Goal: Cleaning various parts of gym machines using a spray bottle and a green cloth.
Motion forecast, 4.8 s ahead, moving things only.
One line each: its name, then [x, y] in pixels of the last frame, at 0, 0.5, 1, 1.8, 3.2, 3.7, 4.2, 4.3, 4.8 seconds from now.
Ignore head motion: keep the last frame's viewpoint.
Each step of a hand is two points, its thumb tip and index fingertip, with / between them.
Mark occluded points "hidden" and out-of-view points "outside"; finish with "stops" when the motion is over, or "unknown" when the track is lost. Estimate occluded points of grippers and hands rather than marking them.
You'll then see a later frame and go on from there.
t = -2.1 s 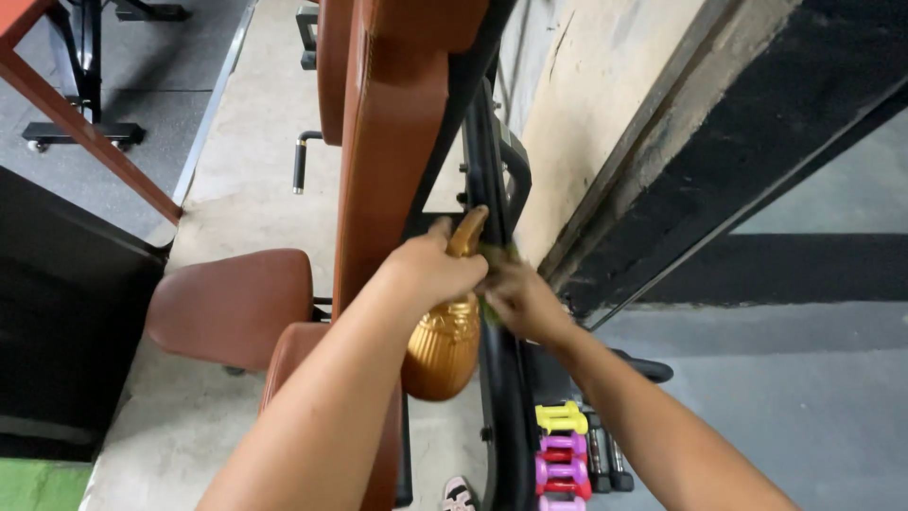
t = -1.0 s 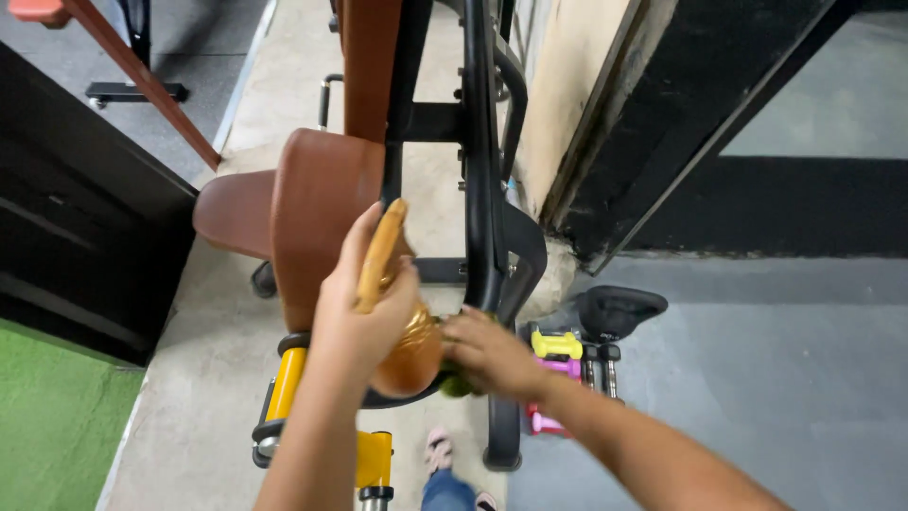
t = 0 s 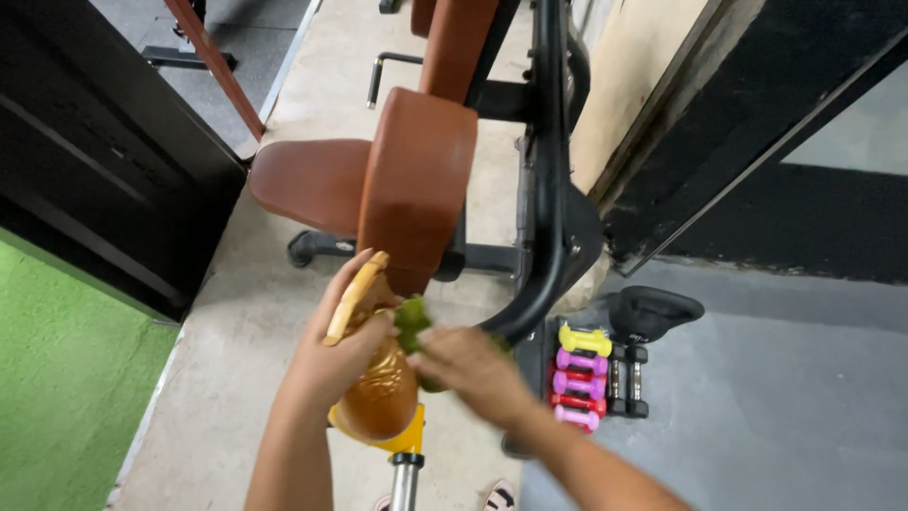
gold spray bottle: [376, 369] [370, 360] [350, 365] [477, 316] [541, 177] [561, 205] [456, 269] [379, 270] [191, 295]
green cloth: [417, 334] [445, 346] [512, 295] [509, 241] [557, 165] [547, 148] [529, 270] [500, 288] [399, 252]
left hand: [385, 318]/[374, 253] [373, 298]/[362, 259] [369, 303]/[358, 262] [486, 278]/[469, 226] [524, 146]/[518, 108] [547, 164]/[529, 112] [458, 229]/[440, 132] [380, 220]/[361, 130] [189, 238]/[189, 169]
right hand: [456, 382]/[420, 356] [444, 306]/[460, 302] [533, 294]/[523, 267] [537, 237]/[556, 215] [548, 169]/[571, 144] [547, 205]/[537, 172] [518, 296]/[492, 264] [484, 308]/[462, 275] [394, 289]/[384, 260]

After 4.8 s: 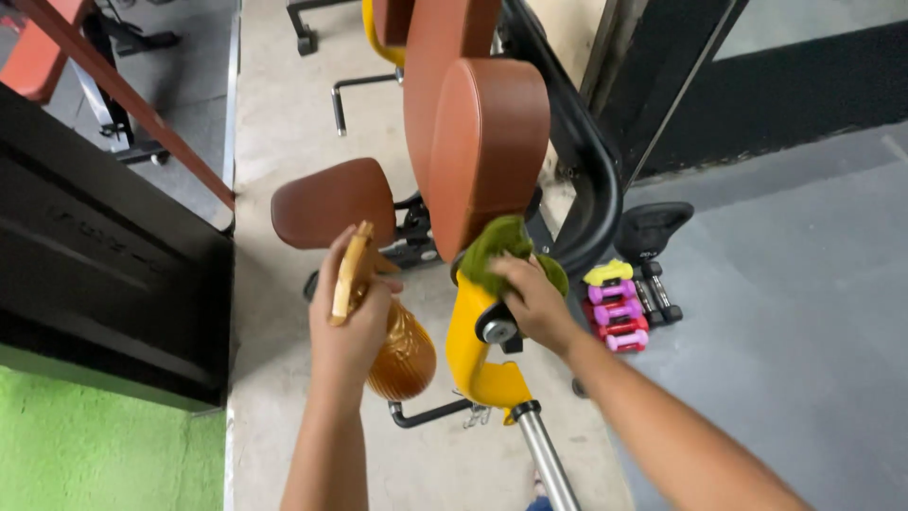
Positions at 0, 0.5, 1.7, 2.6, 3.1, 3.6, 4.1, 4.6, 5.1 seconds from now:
gold spray bottle: [392, 334] [392, 341] [243, 314] [258, 249] [257, 247] [368, 271] [401, 303] [408, 297] [404, 292]
green cloth: [504, 255] [479, 264] [479, 288] [472, 275] [453, 309] [477, 318] [480, 322] [470, 363] [467, 356]
left hand: [376, 285]/[358, 229] [379, 291]/[359, 240] [260, 297]/[280, 246] [274, 241]/[299, 217] [277, 242]/[297, 226] [377, 277]/[410, 245] [410, 310]/[449, 286] [421, 302]/[440, 286] [415, 296]/[438, 281]
right hand: [507, 289]/[493, 266] [477, 272]/[463, 257] [441, 277]/[441, 262] [445, 282]/[465, 262] [445, 337]/[457, 302] [478, 331]/[508, 340] [440, 344]/[455, 327] [451, 369]/[483, 364] [437, 339]/[463, 355]

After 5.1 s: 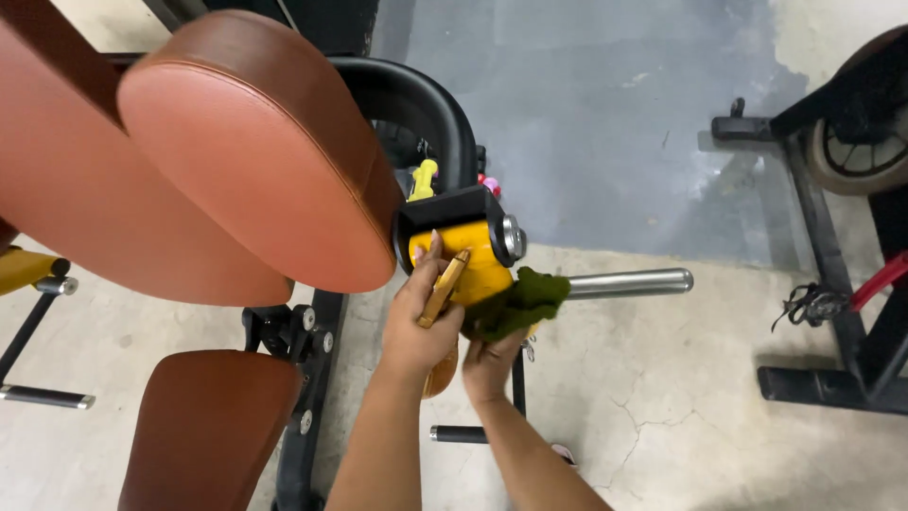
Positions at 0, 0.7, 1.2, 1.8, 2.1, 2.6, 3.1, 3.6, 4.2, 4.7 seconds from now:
gold spray bottle: [443, 319] [459, 320] [468, 314] [460, 313] [464, 313] [495, 332] [510, 352] [522, 358] [520, 366] [524, 371]
green cloth: [516, 304] [529, 289] [526, 293] [523, 350] [507, 297] [542, 334] [534, 338] [527, 312] [540, 348] [528, 323]
left hand: [454, 308]/[451, 269] [475, 293]/[468, 254] [479, 303]/[474, 262] [466, 309]/[470, 270] [466, 310]/[468, 278] [503, 320]/[489, 291] [516, 343]/[508, 315] [526, 354]/[520, 332] [520, 362]/[513, 335] [524, 363]/[509, 348]
right hand: [483, 332]/[515, 307] [504, 320]/[519, 291] [496, 339]/[512, 305] [519, 377]/[522, 348] [477, 297]/[500, 266] [534, 353]/[547, 306] [529, 308]/[515, 307] [491, 309]/[484, 296] [506, 328]/[492, 311] [523, 314]/[512, 304]

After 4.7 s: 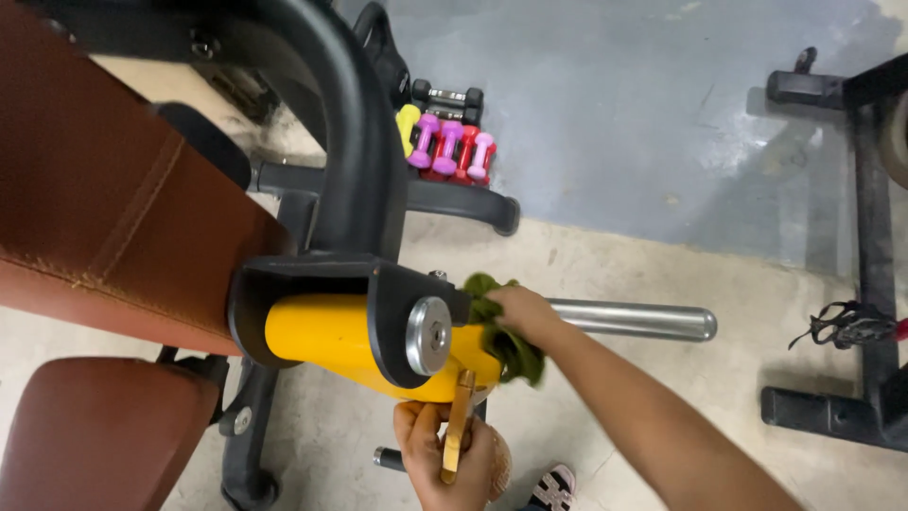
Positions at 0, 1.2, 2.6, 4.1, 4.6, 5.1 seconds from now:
gold spray bottle: [471, 440] [544, 426] [525, 439] [415, 488] outside outside
green cloth: [502, 332] [570, 304] [651, 324] [529, 384] [501, 416] [506, 465]
left hand: [474, 425]/[456, 405] [547, 415]/[529, 367] [535, 428]/[524, 391] [425, 484]/[418, 442] [442, 508]/[429, 450] outside/[468, 470]
right hand: [498, 321]/[486, 305] [583, 335]/[567, 301] [707, 353]/[672, 306] [482, 418]/[541, 372] [527, 418]/[514, 396] [544, 456]/[515, 438]

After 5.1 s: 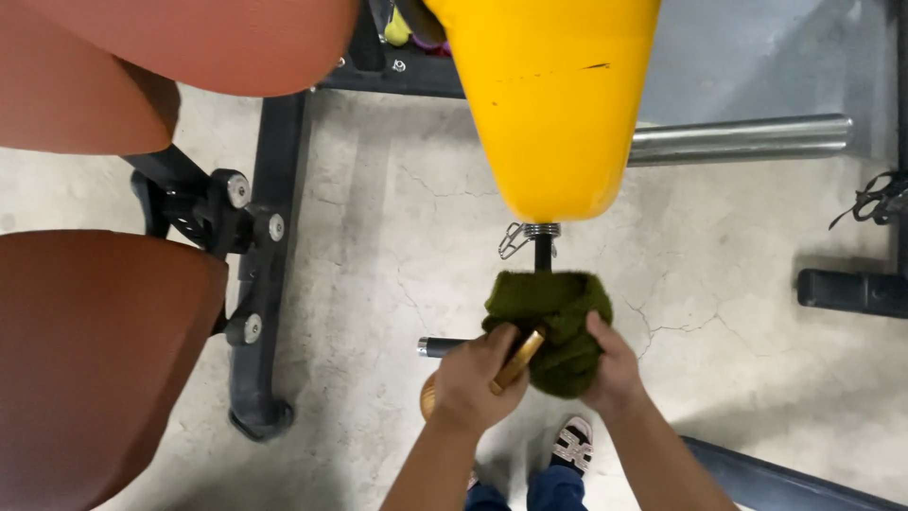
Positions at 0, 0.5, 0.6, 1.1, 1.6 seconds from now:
gold spray bottle: [482, 379] [476, 374] [469, 373] [470, 395] [465, 388]
green cloth: [550, 326] [576, 318] [599, 293] [521, 284] [532, 302]
left hand: [523, 373]/[511, 332] [497, 359]/[485, 337] [483, 366]/[472, 337] [479, 374]/[460, 343] [475, 371]/[462, 341]
right hand: [592, 315]/[557, 304] [607, 290]/[579, 288] [616, 280]/[604, 276] [513, 307]/[518, 287] [528, 312]/[533, 293]

